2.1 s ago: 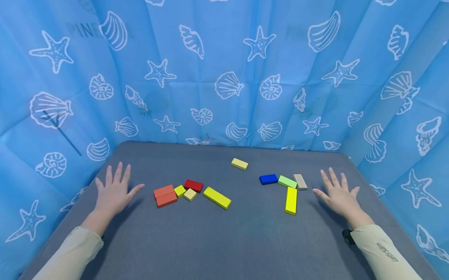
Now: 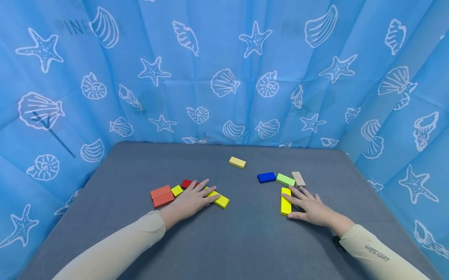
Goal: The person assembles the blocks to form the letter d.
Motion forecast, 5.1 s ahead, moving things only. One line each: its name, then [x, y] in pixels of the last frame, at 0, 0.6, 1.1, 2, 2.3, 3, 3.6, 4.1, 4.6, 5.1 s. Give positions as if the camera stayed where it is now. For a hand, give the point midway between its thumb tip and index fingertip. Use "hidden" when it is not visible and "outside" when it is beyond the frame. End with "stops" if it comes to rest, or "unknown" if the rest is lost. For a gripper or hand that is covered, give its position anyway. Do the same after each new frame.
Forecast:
long yellow block: [286, 201] [279, 201] [251, 196] [245, 195] [245, 198] [245, 200] stops
long yellow block: [215, 198] [215, 197] [215, 197] [215, 197] [215, 197] [219, 209] [234, 234] [252, 235] stops
left hand: [218, 201] [215, 200] [214, 200] [215, 200] [216, 200] [219, 212] [239, 238] [256, 243] stops
right hand: [289, 206] [281, 205] [255, 199] [249, 198] [248, 200] stops

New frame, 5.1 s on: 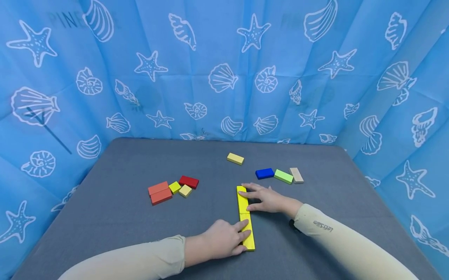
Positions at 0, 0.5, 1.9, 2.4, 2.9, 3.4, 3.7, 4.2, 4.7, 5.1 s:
light green block: [283, 177] [283, 177] [281, 181] [280, 183] [265, 178] [246, 177] [244, 177] [241, 179] stops
left hand: [254, 242] [254, 242] [253, 224] stops

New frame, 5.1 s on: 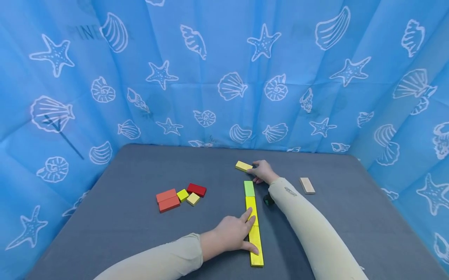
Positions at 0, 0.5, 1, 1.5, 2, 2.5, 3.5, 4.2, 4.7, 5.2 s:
left hand: [262, 236] [262, 236] [262, 235] [262, 236] [262, 236] [262, 235] [262, 235] [260, 237] [229, 218] [208, 195]
right hand: [254, 167] [253, 164] [256, 160] [251, 168] [249, 170] [250, 170] [251, 169] [259, 182] [256, 216] [256, 225]

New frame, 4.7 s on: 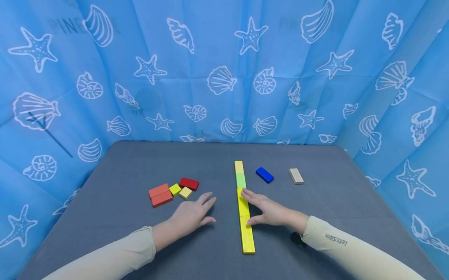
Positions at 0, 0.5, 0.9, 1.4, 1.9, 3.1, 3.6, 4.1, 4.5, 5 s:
dark red block: [189, 184] [189, 184] [193, 184] [200, 186] [216, 188] [229, 186] stops
left hand: [221, 210] [200, 189] [202, 189] [209, 188] [222, 190] [231, 192] [243, 181] [267, 180] stops

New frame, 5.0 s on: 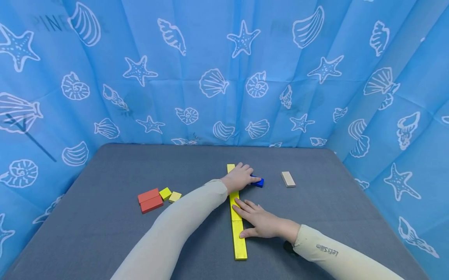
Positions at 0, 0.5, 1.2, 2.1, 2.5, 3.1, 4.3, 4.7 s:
blue block: [257, 181] [246, 176] [212, 187] [202, 198] [202, 199] [203, 199] [202, 203] [202, 203]
left hand: [260, 181] [249, 180] [217, 191] [208, 204] [208, 205] [209, 205] [212, 199] [233, 190]

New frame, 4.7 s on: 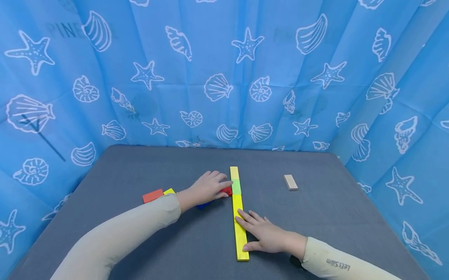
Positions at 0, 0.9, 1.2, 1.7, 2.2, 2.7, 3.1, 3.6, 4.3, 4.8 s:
plain wooden block: [290, 182] [290, 182] [290, 182] [290, 181] [285, 180] [281, 180] hidden hidden [263, 186] [237, 194]
left hand: [236, 191] [297, 201] [288, 199] [300, 197] [293, 197] [287, 194] [284, 189] [281, 186] [267, 188] [239, 197]

